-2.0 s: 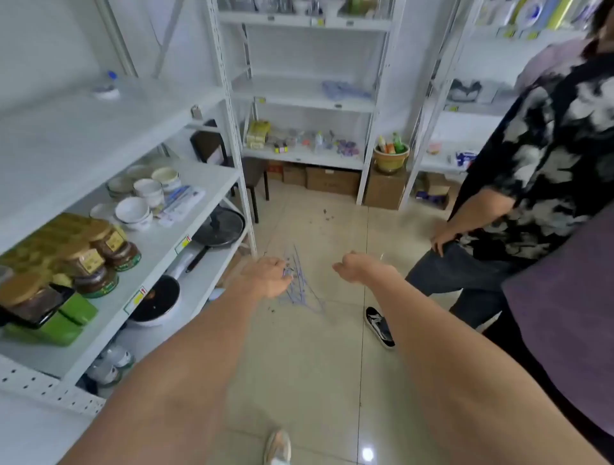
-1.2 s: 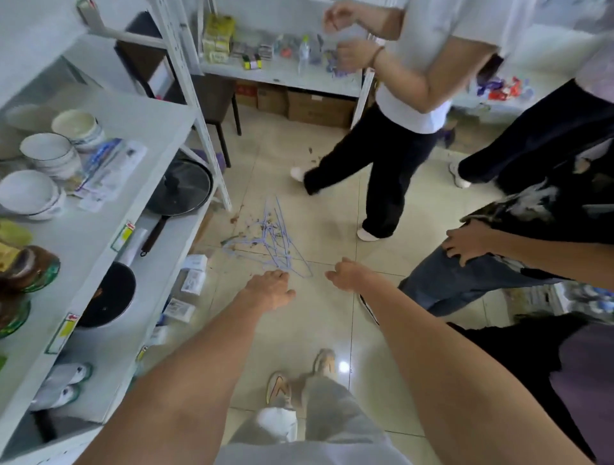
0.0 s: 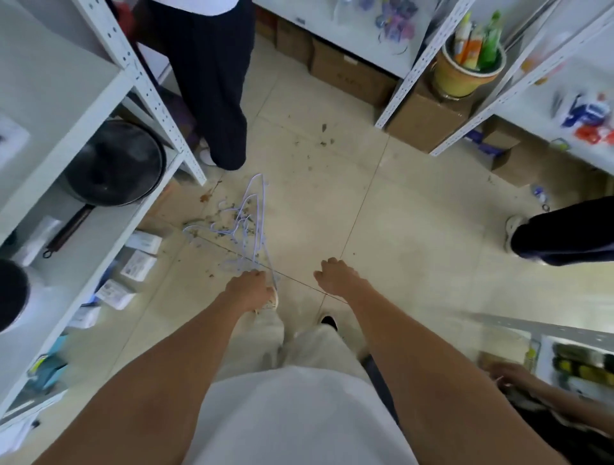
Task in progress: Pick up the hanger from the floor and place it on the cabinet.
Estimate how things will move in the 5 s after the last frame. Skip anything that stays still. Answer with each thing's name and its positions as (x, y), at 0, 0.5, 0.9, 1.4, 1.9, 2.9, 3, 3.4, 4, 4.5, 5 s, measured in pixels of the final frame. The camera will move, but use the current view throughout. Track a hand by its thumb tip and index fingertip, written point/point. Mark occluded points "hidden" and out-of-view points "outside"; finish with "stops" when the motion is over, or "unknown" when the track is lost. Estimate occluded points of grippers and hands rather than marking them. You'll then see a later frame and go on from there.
light blue plastic hanger: hidden hidden hidden (227, 241) (227, 241) (226, 237) (227, 237) (241, 242) (243, 223) (293, 124) outside
light blue plastic hanger: hidden hidden hidden (247, 228) (247, 228) (247, 228) (244, 226) (251, 228) (260, 185) (300, 119) (355, 59)
left hand: (271, 284)/(262, 274) (331, 203)/(318, 201) (345, 192)/(328, 199) (324, 223)/(313, 231) (292, 230)/(287, 236) (238, 240)/(238, 244) (237, 246)/(237, 249) (239, 250)/(241, 248) (253, 235)/(248, 226) (280, 147)/(278, 138) (306, 28)/(312, 18)
right hand: (320, 269)/(328, 266) (372, 192)/(374, 194) (359, 159)/(355, 158) (308, 183)/(304, 184) (268, 198)/(272, 200) (229, 226)/(239, 226) (222, 217)/(231, 221) (237, 226)/(237, 225) (248, 179)/(251, 179) (306, 79)/(307, 87) outside/(374, 5)

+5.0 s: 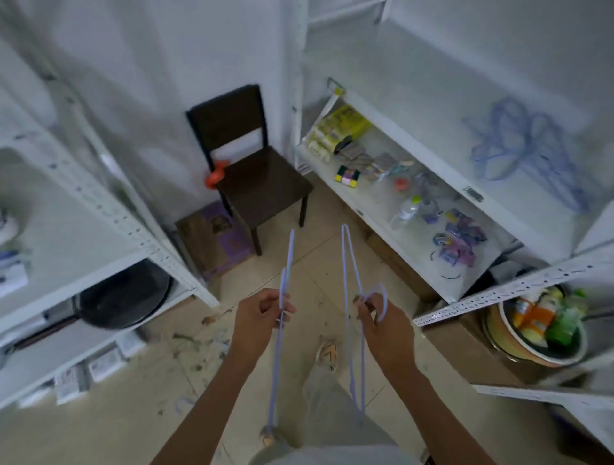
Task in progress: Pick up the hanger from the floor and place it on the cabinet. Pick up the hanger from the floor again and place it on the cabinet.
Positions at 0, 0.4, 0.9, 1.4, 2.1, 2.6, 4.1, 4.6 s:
light blue plastic hanger: (281, 316) (367, 236) (468, 120) (507, 47) (521, 59) (535, 89) hidden hidden
light blue plastic hanger: (355, 316) (402, 285) (470, 221) (507, 176) (501, 168) (491, 174) hidden hidden
left hand: (279, 305)/(286, 302) (354, 235)/(368, 229) (445, 137)/(450, 139) (485, 64)/(485, 68) (512, 64)/(505, 73) (518, 103)/(519, 106) (302, 311)/(283, 318) (284, 423)/(274, 434)
right hand: (360, 302)/(362, 312) (419, 248)/(422, 258) (544, 166)/(527, 172) (539, 160)/(530, 151) (507, 148)/(506, 144) (540, 142)/(535, 140) (310, 260)/(305, 255) (259, 341)/(260, 335)

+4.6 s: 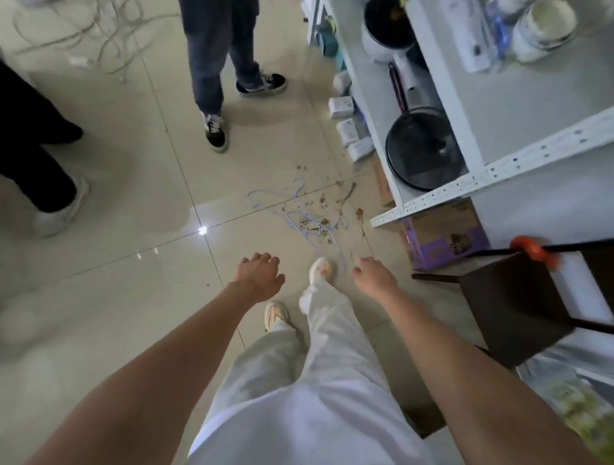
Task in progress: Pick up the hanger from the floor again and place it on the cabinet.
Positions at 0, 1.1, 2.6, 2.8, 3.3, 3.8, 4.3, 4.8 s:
light blue plastic hanger: (286, 206) (286, 206) (304, 209) (314, 211) (334, 263) (359, 402) outside outside
light blue plastic hanger: (321, 238) (311, 234) (364, 231) (365, 261) (352, 362) outside outside outside
left hand: (281, 273)/(273, 261) (309, 230)/(311, 234) (319, 180)/(321, 186) (341, 185)/(342, 192) (370, 270)/(367, 277) outside outside outside
right hand: (359, 266)/(361, 268) (325, 232)/(329, 231) (355, 230)/(357, 224) (374, 250)/(374, 254) (380, 376)/(386, 362) outside outside outside

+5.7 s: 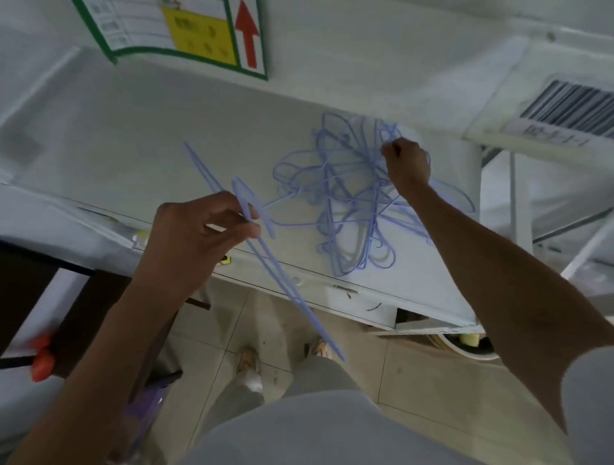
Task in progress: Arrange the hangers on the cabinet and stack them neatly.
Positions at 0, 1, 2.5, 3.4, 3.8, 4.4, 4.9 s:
light blue plastic hanger: (261, 249) (219, 268) (137, 305) (237, 309) (228, 288) (222, 286) (209, 293)
light blue plastic hanger: (393, 182) (414, 196) (398, 205) (398, 227) (302, 246) (231, 298) (224, 297)
left hand: (255, 224)/(255, 219) (203, 234)/(205, 234) (140, 279)/(115, 308) (243, 261)/(247, 279) (246, 253)/(268, 249) (231, 236)/(255, 225) (255, 248)/(286, 262)
right hand: (389, 147)/(389, 158) (412, 154)/(411, 173) (409, 229)/(408, 218) (373, 200)/(374, 204) (309, 233)/(308, 243) (229, 291)/(235, 298) (239, 307)/(225, 338)

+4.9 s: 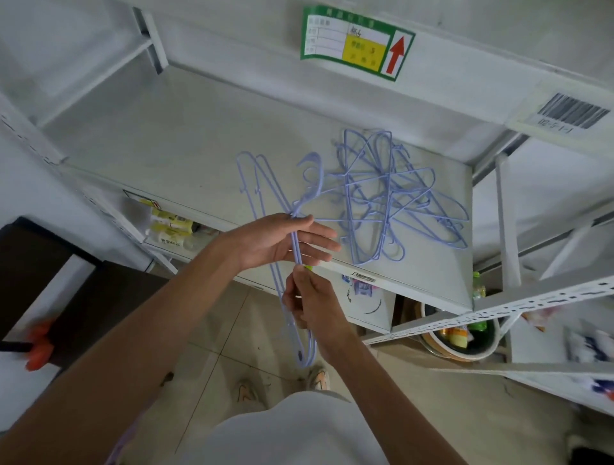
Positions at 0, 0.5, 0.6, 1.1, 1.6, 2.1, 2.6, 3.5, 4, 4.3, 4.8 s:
light blue plastic hanger: hidden hidden hidden hidden hidden hidden (381, 202) (381, 202) (381, 202) (390, 200) (415, 190)
light blue plastic hanger: (273, 254) (298, 256) (299, 263) (332, 264) (301, 275) (223, 274) (242, 316) (319, 269) (321, 273) (317, 276) (309, 266)
light blue plastic hanger: (288, 257) (304, 256) (307, 264) (337, 263) (307, 273) (235, 274) (251, 316) (323, 268) (325, 273) (321, 276) (312, 266)
light blue plastic hanger: hidden hidden (378, 181) (373, 182) (399, 174) (345, 214) (276, 317) (337, 269) (343, 269) (338, 272) (328, 264)
left hand: (318, 217)/(336, 234) (329, 210)/(349, 229) (332, 211)/(352, 230) (333, 226)/(357, 232) (311, 221)/(329, 227) (243, 206)/(275, 220) (278, 266)/(302, 269) (328, 224)/(351, 231) (330, 233)/(355, 241) (322, 227)/(348, 232) (322, 219)/(345, 221)
right hand: (299, 266)/(288, 290) (388, 231)/(381, 232) (399, 216)/(394, 220) (344, 180)/(355, 185) (390, 163)/(391, 166) (362, 188)/(367, 187) (283, 242)/(270, 237) (324, 290)/(323, 318) (407, 221)/(398, 210) (408, 222)/(405, 216) (433, 180)/(434, 187)

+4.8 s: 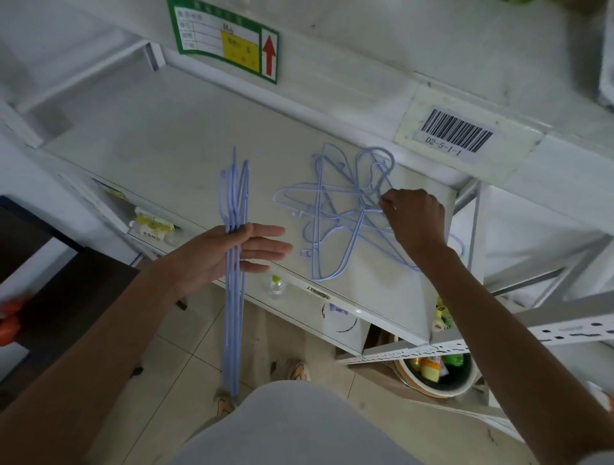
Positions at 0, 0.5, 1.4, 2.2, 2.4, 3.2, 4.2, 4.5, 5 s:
light blue plastic hanger: (355, 206) (245, 280) (248, 270) (211, 265) (182, 265) (20, 339) (85, 347) (131, 343) (151, 314)
light blue plastic hanger: (338, 211) (338, 211) (337, 211) (336, 227) (325, 228) (186, 268) (237, 233) (214, 293) (243, 264)
light blue plastic hanger: (232, 273) (243, 283) (242, 273) (204, 265) (176, 265) (28, 333) (103, 335) (149, 333) (162, 310)
light blue plastic hanger: (236, 273) (246, 283) (244, 273) (207, 265) (179, 265) (35, 332) (108, 334) (153, 332) (166, 309)
light blue plastic hanger: (239, 273) (248, 282) (246, 273) (210, 265) (183, 265) (40, 331) (112, 333) (156, 331) (170, 309)
left hand: (252, 225)/(280, 231) (255, 239)/(273, 233) (255, 236)/(280, 233) (203, 219)/(235, 215) (187, 217)/(214, 216) (94, 260)/(141, 269) (143, 291)/(178, 295) (190, 285)/(227, 291) (199, 252)/(241, 255)
right hand: (385, 197)/(389, 206) (249, 256)/(253, 263) (357, 219)/(361, 237) (357, 222)/(363, 229) (343, 229)/(351, 228) (218, 216)/(221, 223) (266, 179)/(243, 182) (233, 214)/(208, 206) (267, 194)/(257, 193)

